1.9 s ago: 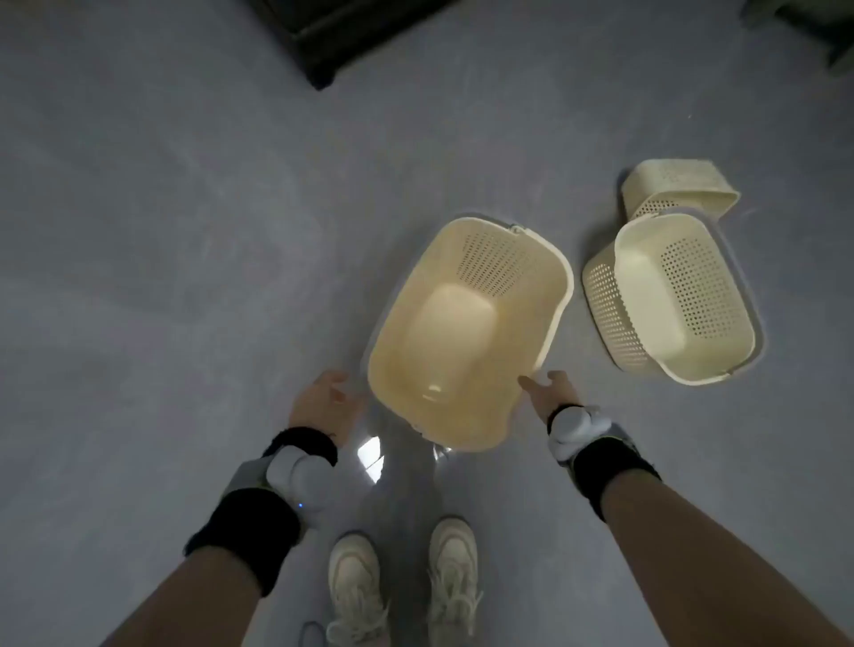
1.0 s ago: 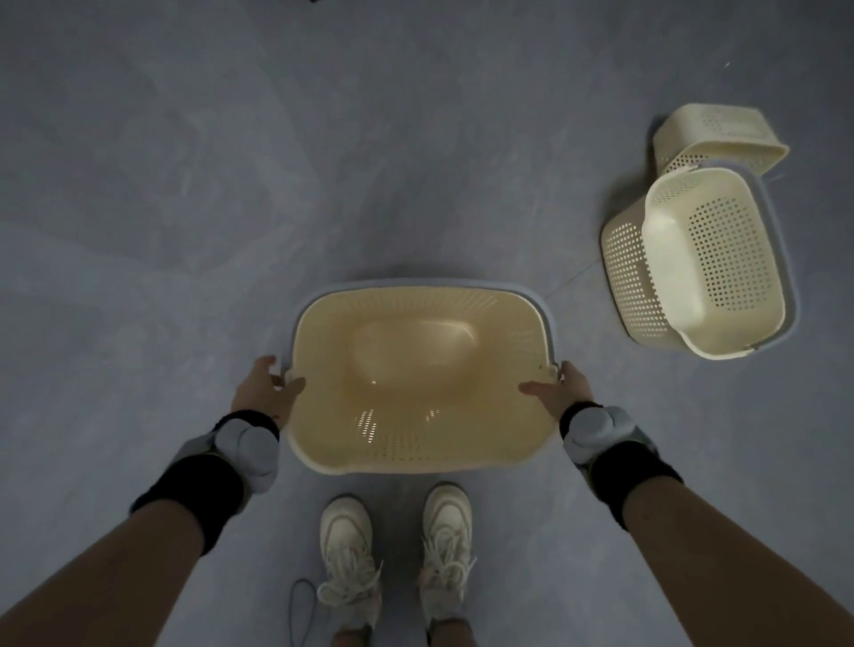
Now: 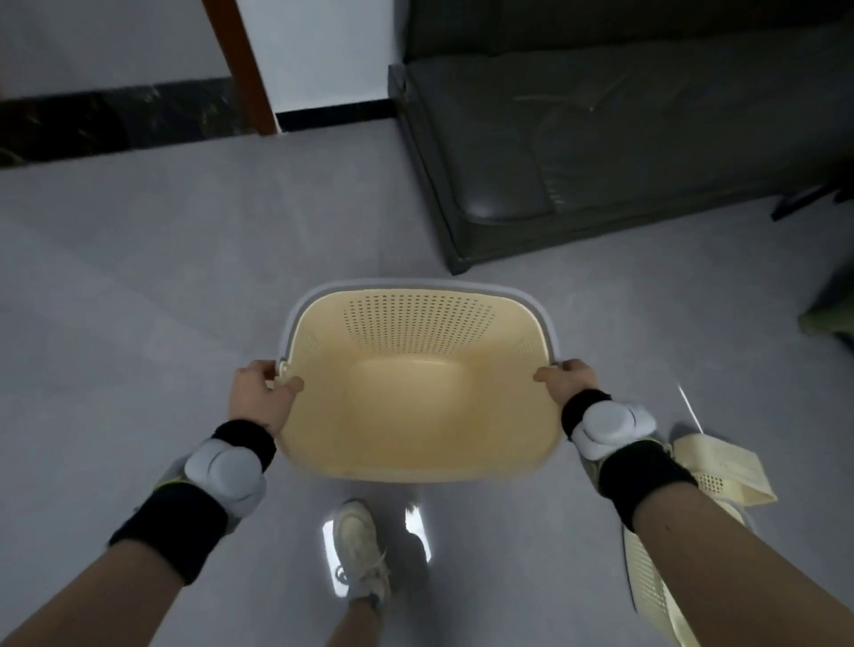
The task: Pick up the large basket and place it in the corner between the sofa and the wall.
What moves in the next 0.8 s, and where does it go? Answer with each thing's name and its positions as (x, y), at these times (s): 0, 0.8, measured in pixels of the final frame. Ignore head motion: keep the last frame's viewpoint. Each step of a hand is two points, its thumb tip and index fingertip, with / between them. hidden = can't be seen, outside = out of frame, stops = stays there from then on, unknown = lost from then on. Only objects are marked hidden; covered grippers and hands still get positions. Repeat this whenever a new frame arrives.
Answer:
large cream basket with gray handle: (418, 382) (326, 103)
left hand: (299, 380)/(283, 369) (223, 72)/(213, 85)
right hand: (536, 376)/(550, 368) (408, 69)/(418, 88)

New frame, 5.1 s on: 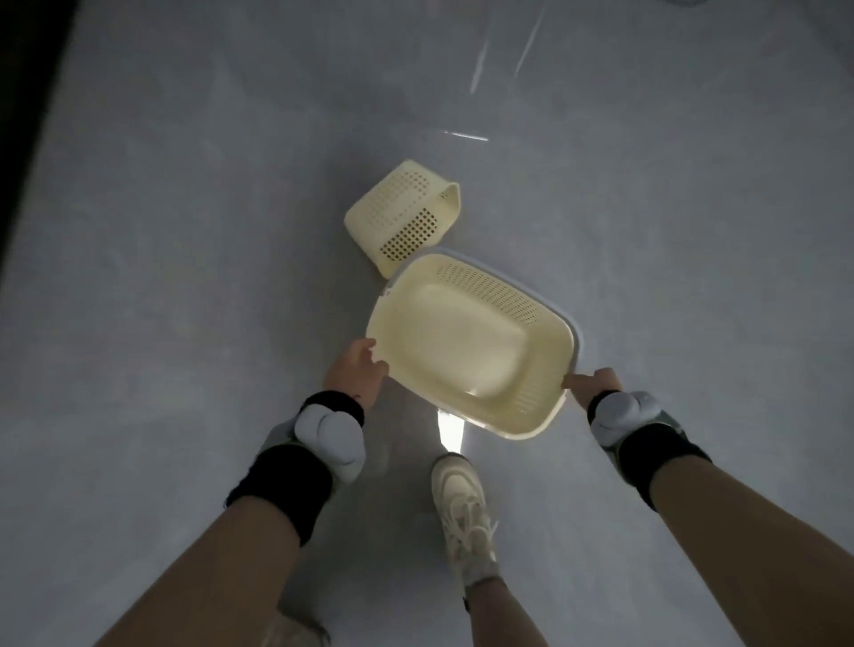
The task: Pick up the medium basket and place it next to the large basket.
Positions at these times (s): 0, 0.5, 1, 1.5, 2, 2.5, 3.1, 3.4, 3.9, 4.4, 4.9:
medium cream basket with gray handle: (474, 343) (465, 338) (422, 344) (200, 356) outside outside outside outside outside outside outside
left hand: (389, 358)/(380, 343) (388, 350)/(376, 336) (302, 401)/(280, 375) outside outside unknown
right hand: (559, 381)/(587, 387) (548, 389)/(566, 376) (532, 338)/(552, 335) (220, 273)/(257, 272) outside outside outside outside outside outside outside

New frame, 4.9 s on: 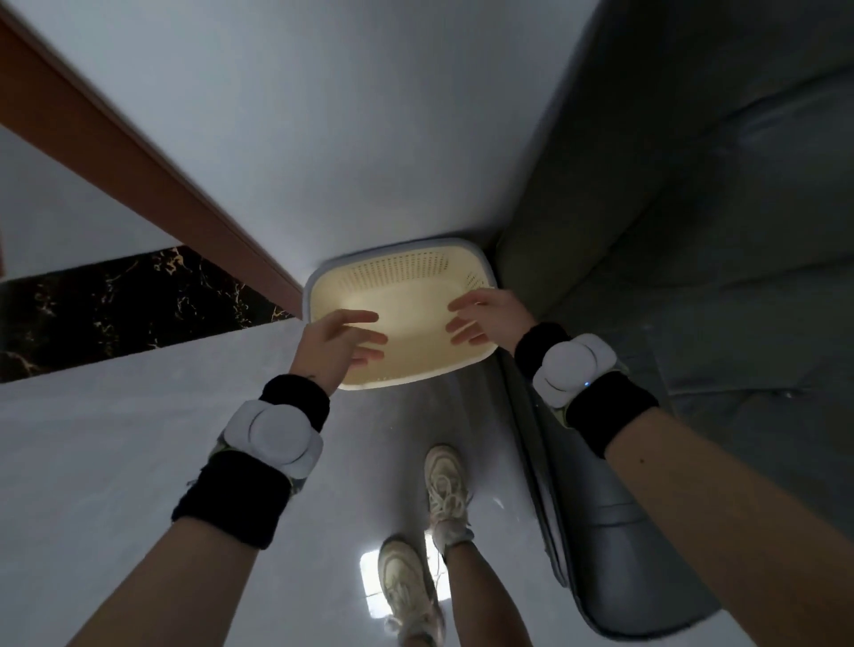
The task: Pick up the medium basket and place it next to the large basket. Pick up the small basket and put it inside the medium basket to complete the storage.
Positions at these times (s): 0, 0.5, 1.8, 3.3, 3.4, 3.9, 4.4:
left hand: (364, 334)/(381, 318) (526, 541)/(554, 545) outside outside outside outside outside
right hand: (462, 313)/(447, 314) (651, 538)/(643, 544) outside outside outside outside outside

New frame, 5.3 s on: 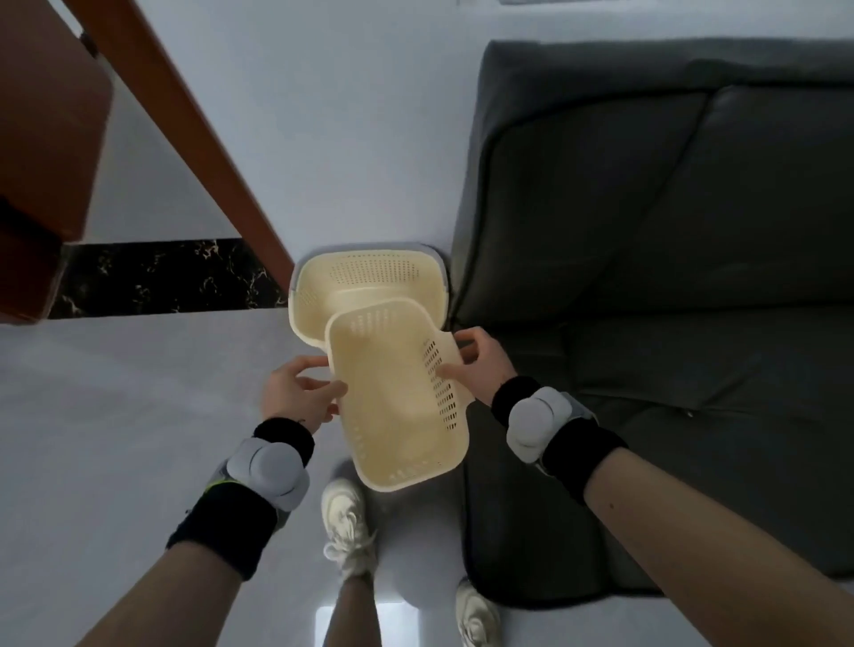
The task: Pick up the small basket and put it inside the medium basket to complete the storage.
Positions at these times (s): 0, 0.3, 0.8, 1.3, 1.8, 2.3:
small cream perforated basket: (396, 394) (340, 315) (379, 267) (402, 289) (408, 290) (411, 293)
left hand: (344, 386)/(338, 365) (294, 296)/(294, 281) (326, 272)/(326, 259) (312, 328)/(306, 305) stops
right hand: (434, 369)/(452, 340) (380, 305)/(404, 298) (412, 255)/(430, 255) (437, 281)/(444, 271) (433, 286)/(439, 297) (425, 310)/(438, 284)

